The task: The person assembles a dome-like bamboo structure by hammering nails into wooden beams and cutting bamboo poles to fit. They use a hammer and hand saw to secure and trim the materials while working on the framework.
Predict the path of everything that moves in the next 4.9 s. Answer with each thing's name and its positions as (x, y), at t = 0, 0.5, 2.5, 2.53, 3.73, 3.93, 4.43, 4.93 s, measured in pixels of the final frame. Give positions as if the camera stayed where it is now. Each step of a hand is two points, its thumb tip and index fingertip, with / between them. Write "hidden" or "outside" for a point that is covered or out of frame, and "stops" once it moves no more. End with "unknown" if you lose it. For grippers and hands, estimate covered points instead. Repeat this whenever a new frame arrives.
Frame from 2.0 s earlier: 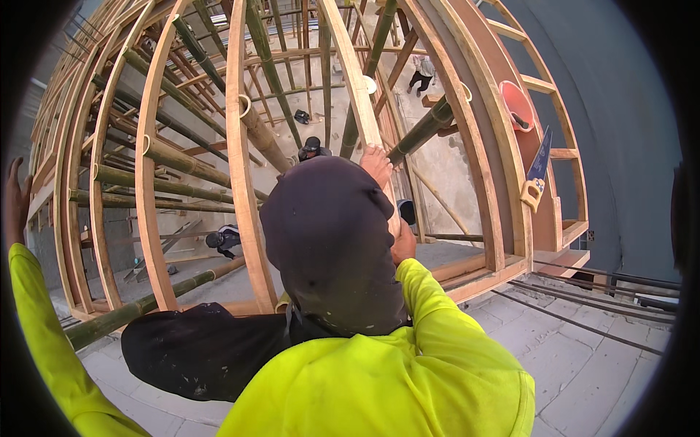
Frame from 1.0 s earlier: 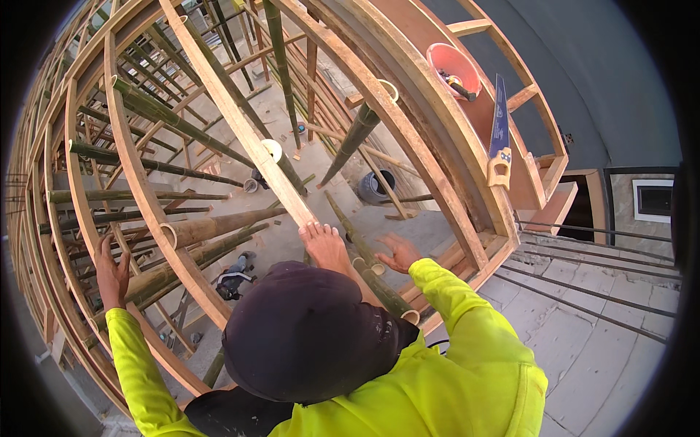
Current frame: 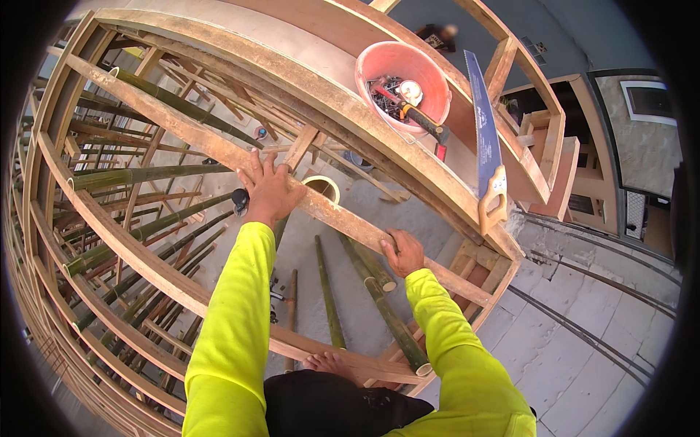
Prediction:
claw hammer with red neck and black-yellow grip: (411, 111) (402, 105) (291, 164) (291, 163) (293, 161) stops
left hand: (301, 193)/(286, 167) (305, 191)/(291, 159) (297, 203)/(298, 191) stops
right hand: (383, 243)/(389, 230) (419, 120)/(423, 107) (388, 102)/(389, 102) (388, 101)/(390, 102) (369, 97)/(370, 96) (372, 90)/(373, 90) (419, 91)/(420, 96) (373, 90)/(374, 92)

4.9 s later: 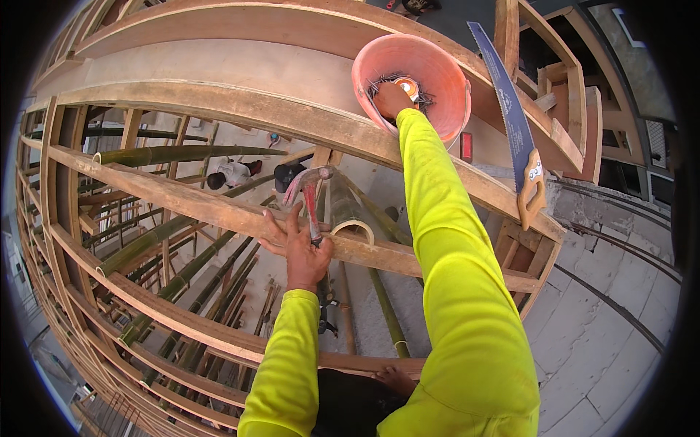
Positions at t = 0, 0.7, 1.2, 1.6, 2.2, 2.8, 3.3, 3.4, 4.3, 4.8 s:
handful of long steel nails: (436, 79) (439, 77) (438, 76) (438, 75) (437, 73) (431, 73) (445, 130) (443, 157) hidden hidden
white and orange tape measure: (407, 87) (367, 85) stops
left hand: (326, 241)/(323, 231) (325, 242)/(322, 229) (324, 241)/(322, 230) (324, 243)/(321, 232) (325, 243)/(312, 214) (324, 242)/(323, 231) (324, 241)/(319, 227) (326, 240)/(322, 229) stops
right hand: (373, 92)/(374, 92) (419, 88)/(408, 82) (398, 95)/(388, 96) (414, 95)/(416, 97) (424, 84)/(418, 84) (420, 74)/(415, 65) (447, 119)/(437, 112) (440, 154)/(432, 145) (367, 97)/(377, 95) (370, 92)/(384, 91)

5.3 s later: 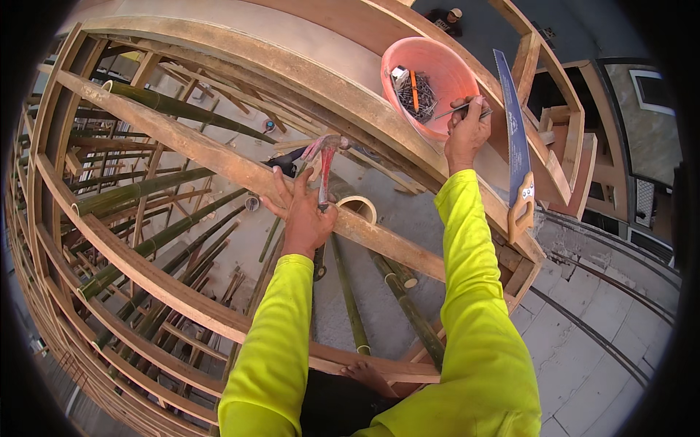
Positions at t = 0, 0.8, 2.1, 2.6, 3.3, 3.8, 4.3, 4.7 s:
claw hammer with red neck and black-yellow grip: (326, 169) (253, 327) outside outside outside outside outside outside
handful of long steel nails: (459, 108) hidden outside outside outside outside outside outside
left hand: (330, 209)/(324, 206) (274, 344)/(254, 324) outside outside outside outside outside outside
right hand: (476, 101)/(464, 101) (453, 209)/(452, 203) outside outside outside outside outside outside

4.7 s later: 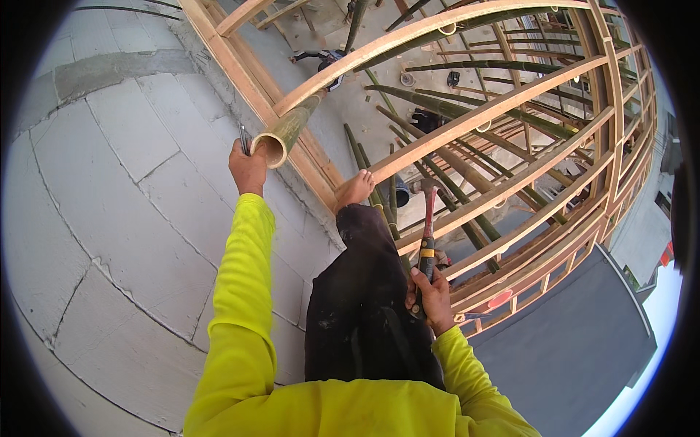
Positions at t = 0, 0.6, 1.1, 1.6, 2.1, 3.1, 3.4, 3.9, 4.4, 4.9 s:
claw hammer with red neck and black-yellow grip: (428, 235) (432, 210) (418, 129) (425, 127) (425, 127) (412, 103) (351, 130) (322, 135) (318, 138) (347, 118)
handful of long steel nails: (245, 140) (243, 143) (233, 145) (221, 146) (217, 152) (200, 131) (200, 138) (218, 133) (302, 173) (329, 106)
long green bamboo pole: (287, 131) (283, 134) (281, 137) (272, 145) (276, 141) (253, 118) (255, 123) (265, 113) (303, 127) (289, 124)
left hand: (264, 146)/(256, 151) (259, 146)/(254, 147) (252, 150)/(245, 152) (243, 153)/(236, 155) (239, 158)/(233, 158) (215, 133)/(213, 126) (216, 140)/(211, 129) (244, 129)/(234, 122) (307, 167)/(308, 169) (327, 108)/(323, 111)
right hand: (414, 269)/(415, 273) (419, 233)/(418, 231) (418, 157)/(427, 145) (421, 146)/(428, 137) (422, 148)/(428, 138) (412, 122)/(417, 116) (342, 135)/(344, 134) (316, 136)/(318, 133) (313, 146)/(317, 136) (332, 122)/(336, 124)

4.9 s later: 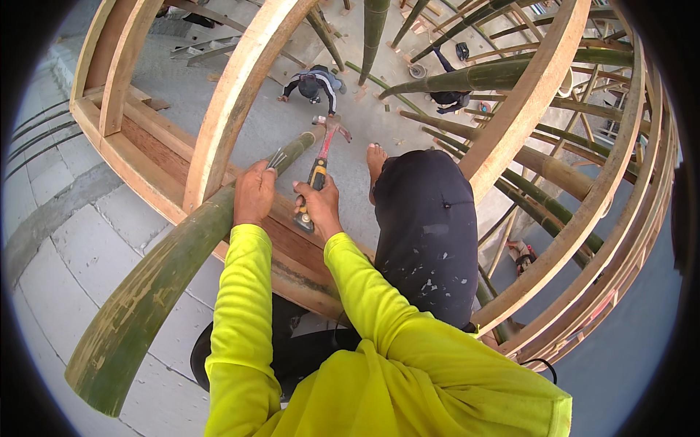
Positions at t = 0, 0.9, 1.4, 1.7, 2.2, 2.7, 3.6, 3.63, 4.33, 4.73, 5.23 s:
claw hammer with red neck and black-yellow grip: (320, 164) (316, 114) (317, 138) (313, 138) (318, 132) (298, 149) (296, 157) (296, 154) (301, 146) (317, 125) (291, 163)
handful of long steel nails: (275, 161) (275, 145) (268, 143) (271, 144) (271, 143) (269, 145) (268, 150) (267, 150) (267, 147) (258, 131) hidden
long green bamboo pole: (186, 246) (203, 227) (187, 230) (184, 234) (192, 223) stops
left hand: (271, 166)/(271, 172) (277, 152)/(275, 153) (269, 149)/(268, 149) (267, 150)/(266, 150) (270, 153)/(267, 150) (269, 154)/(265, 151) (262, 160)/(262, 160) (263, 158)/(262, 158) (268, 158)/(262, 155) (257, 143)/(252, 143) (231, 140)/(230, 132)
right hand: (296, 184)/(308, 181) (292, 141)/(306, 133) (303, 152)/(316, 144) (303, 154)/(322, 138) (304, 153)/(322, 130) (298, 163)/(316, 137) (300, 158)/(321, 130) (299, 162)/(317, 133) (296, 167)/(315, 142) (297, 155)/(318, 129) (295, 171)/(311, 142)

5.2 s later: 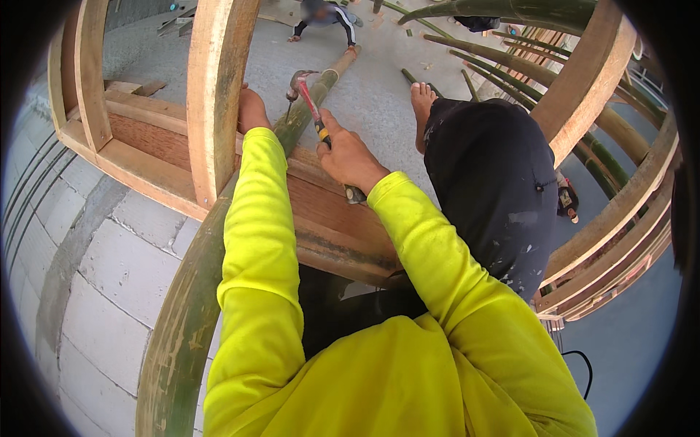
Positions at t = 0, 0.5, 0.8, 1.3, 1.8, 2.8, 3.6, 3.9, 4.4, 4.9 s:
claw hammer with red neck and black-yellow grip: (317, 121) (325, 93) (317, 130) (342, 67) (401, 57) (342, 107) (389, 185) (420, 186) (373, 168) (320, 188)
handful of long steel nails: hidden hidden hidden hidden hidden (299, 54) (371, 218) (366, 229) (316, 251) (180, 151)
left hand: (241, 103)/(238, 94) (231, 118)/(224, 104) (229, 120)/(222, 105) (238, 68)/(225, 71) (243, 65)/(251, 60) (304, 74)/(315, 75) (367, 232)/(374, 221) (344, 235)/(358, 221) (332, 255)/(332, 246) (194, 175)/(191, 167)
right hand: (324, 130)/(337, 92) (325, 109)/(342, 69) (321, 147)/(331, 109) (332, 106)/(349, 70) (349, 90)/(379, 60) (328, 127)/(339, 110) (372, 223)/(380, 192) (392, 219)/(402, 192) (351, 190)/(358, 175) (318, 219)/(323, 201)

